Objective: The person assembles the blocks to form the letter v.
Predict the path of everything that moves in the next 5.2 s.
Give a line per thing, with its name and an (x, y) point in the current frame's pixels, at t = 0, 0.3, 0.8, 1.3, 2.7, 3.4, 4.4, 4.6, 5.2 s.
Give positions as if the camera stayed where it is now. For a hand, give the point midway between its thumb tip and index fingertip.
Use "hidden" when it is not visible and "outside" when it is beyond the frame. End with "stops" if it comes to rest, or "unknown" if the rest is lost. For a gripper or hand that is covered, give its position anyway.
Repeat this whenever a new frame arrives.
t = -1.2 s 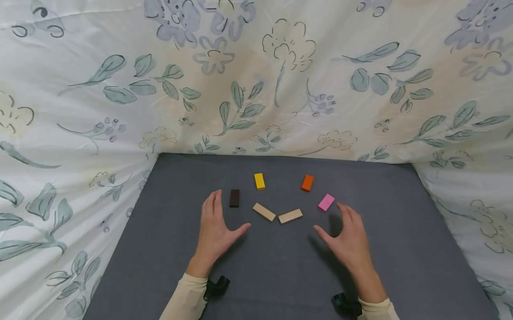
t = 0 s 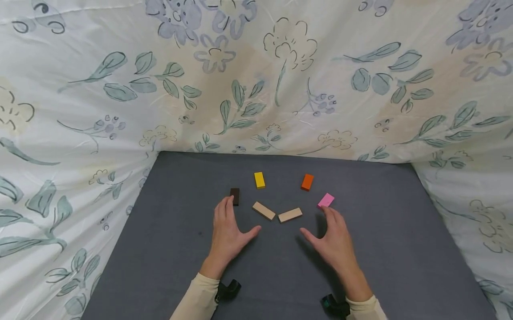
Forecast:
left hand: (247, 212) (248, 213) (251, 212) (255, 213) (264, 211) (265, 212) (266, 214) (266, 215) (268, 221)
right hand: (315, 219) (312, 220) (309, 219) (305, 220) (296, 218) (293, 218) (296, 217) (296, 218) (296, 222)

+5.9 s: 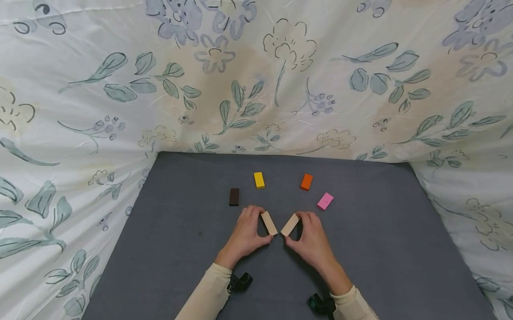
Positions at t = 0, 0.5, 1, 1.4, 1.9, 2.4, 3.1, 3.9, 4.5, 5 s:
left hand: (270, 225) (271, 225) (271, 224) (271, 224) (271, 225) (272, 223) (287, 250) stops
right hand: (293, 227) (292, 228) (290, 228) (291, 227) (290, 227) (291, 227) (293, 228) (294, 227) (315, 213) (329, 206)

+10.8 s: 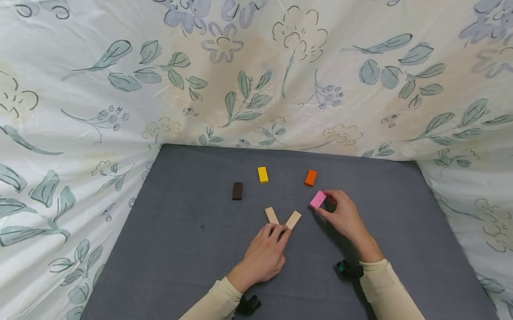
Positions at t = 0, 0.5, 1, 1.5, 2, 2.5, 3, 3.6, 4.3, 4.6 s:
pink block: (318, 200) (316, 201) (313, 202) (310, 204) (308, 204) (305, 203) stops
right hand: (323, 202) (321, 203) (318, 204) (316, 206) (312, 206) (310, 205) (308, 206) unknown

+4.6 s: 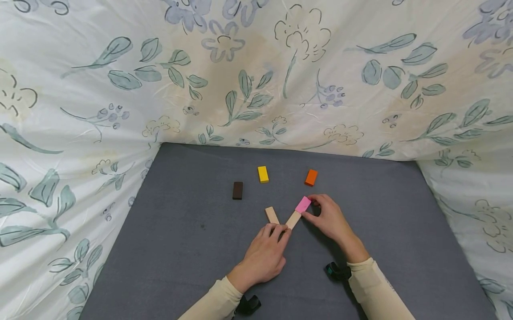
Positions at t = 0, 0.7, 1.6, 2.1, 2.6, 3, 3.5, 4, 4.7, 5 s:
right hand: (308, 206) (308, 205) (310, 203) (314, 195) (318, 189) (321, 186) (321, 181) stops

